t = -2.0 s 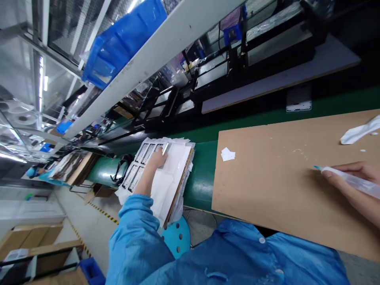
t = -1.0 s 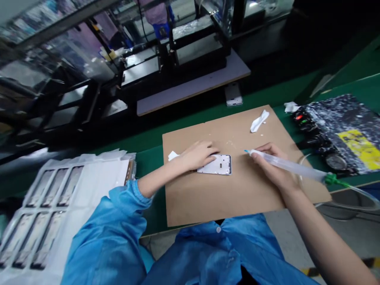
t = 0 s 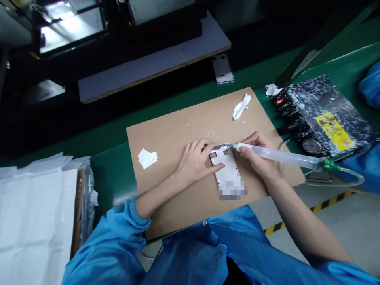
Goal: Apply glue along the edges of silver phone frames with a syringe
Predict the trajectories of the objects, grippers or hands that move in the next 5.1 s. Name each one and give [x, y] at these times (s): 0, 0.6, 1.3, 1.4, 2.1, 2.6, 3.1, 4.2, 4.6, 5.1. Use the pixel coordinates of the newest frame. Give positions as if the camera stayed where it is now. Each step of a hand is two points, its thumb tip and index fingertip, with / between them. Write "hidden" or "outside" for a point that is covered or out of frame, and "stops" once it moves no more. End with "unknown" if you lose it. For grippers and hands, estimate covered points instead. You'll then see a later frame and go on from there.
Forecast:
translucent glue syringe with blue tip: [281, 157] [268, 156] [266, 157] [266, 157] [267, 156] [267, 156] [269, 156] [273, 156] stops
right hand: [237, 147]/[243, 148] [226, 152]/[232, 151] [225, 153]/[230, 150] [226, 153]/[231, 150] [226, 151]/[232, 149] [226, 150]/[234, 149] [227, 150]/[234, 149] [229, 152]/[237, 151] stops

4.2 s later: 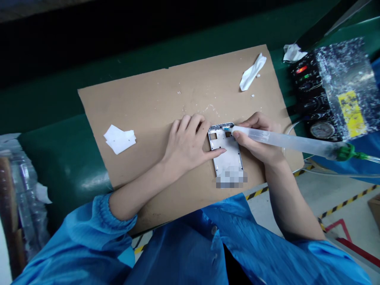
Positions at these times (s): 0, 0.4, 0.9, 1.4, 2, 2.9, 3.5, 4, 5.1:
translucent glue syringe with blue tip: [287, 142] [289, 141] [289, 141] [288, 141] [286, 141] [284, 141] [283, 141] [282, 141] [298, 139]
right hand: [231, 134]/[239, 133] [232, 133]/[241, 134] [231, 134]/[240, 133] [230, 134]/[239, 133] [229, 135]/[238, 134] [228, 136]/[236, 133] [227, 136]/[235, 132] [227, 134]/[236, 131] [240, 131]/[247, 131]

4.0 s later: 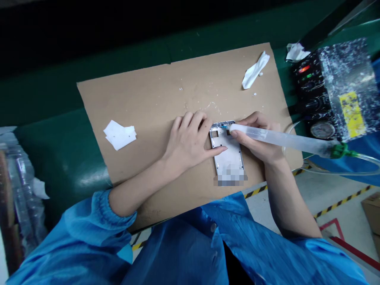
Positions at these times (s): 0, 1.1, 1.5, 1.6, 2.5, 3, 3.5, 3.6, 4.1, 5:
translucent glue syringe with blue tip: [283, 139] [299, 138] [305, 146] [306, 155] [295, 176] [294, 176] [295, 175] stops
silver phone frame: [227, 152] [226, 150] [219, 138] stops
left hand: [222, 146]/[209, 126] [221, 143]/[209, 124] [213, 129]/[203, 109] [213, 130]/[203, 109] [216, 131]/[203, 109] [217, 132]/[204, 108] stops
right hand: [228, 132]/[237, 129] [242, 129]/[248, 130] [245, 139]/[249, 137] [247, 149]/[247, 143] [231, 172]/[237, 172] [231, 169]/[238, 172] stops

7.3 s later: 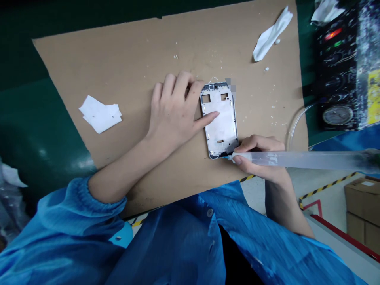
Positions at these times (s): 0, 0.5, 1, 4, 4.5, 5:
translucent glue syringe with blue tip: [302, 160] [301, 160] [301, 160] hidden hidden [326, 154]
silver phone frame: [219, 120] [219, 120] [219, 120] outside stops
silver phone frame: hidden hidden hidden outside hidden [188, 125]
left hand: [216, 113]/[203, 87] [216, 114]/[204, 86] [216, 114]/[204, 86] outside unknown

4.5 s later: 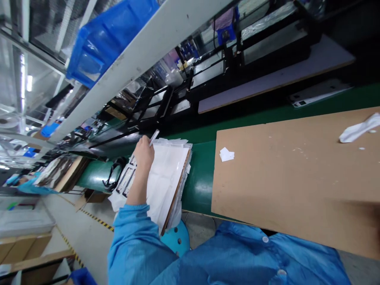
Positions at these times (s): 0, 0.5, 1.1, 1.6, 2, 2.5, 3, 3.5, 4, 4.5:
silver phone frame: [152, 139] [275, 167] [298, 172] [304, 177] [305, 176] [305, 176] [312, 176] stops
left hand: [155, 144]/[154, 140] [290, 182]/[287, 155] [305, 195]/[322, 162] [297, 186]/[305, 165] [299, 186]/[305, 164] [297, 187]/[307, 161] [285, 177]/[287, 160] stops

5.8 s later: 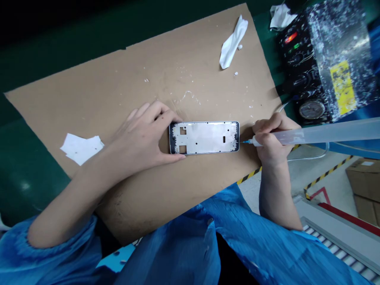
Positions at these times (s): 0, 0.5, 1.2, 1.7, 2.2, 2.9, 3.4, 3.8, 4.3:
translucent glue syringe with blue tip: [318, 134] [317, 133] [316, 132] [316, 132] [320, 133] [315, 163] [310, 168] [304, 171] [297, 171]
left hand: [187, 152]/[180, 127] [185, 154]/[181, 127] [187, 154]/[180, 127] [181, 150]/[179, 126] [180, 150]/[176, 128] [185, 151]/[174, 133] [184, 151]/[172, 132] [186, 153]/[173, 133] [187, 155]/[189, 124]
right hand: [252, 131]/[267, 141] [251, 132]/[264, 141] [251, 132]/[264, 142] [251, 131]/[266, 141] [262, 132]/[270, 138] [254, 139]/[259, 141] [246, 139]/[256, 141] [245, 139]/[256, 143] [243, 138]/[255, 141]

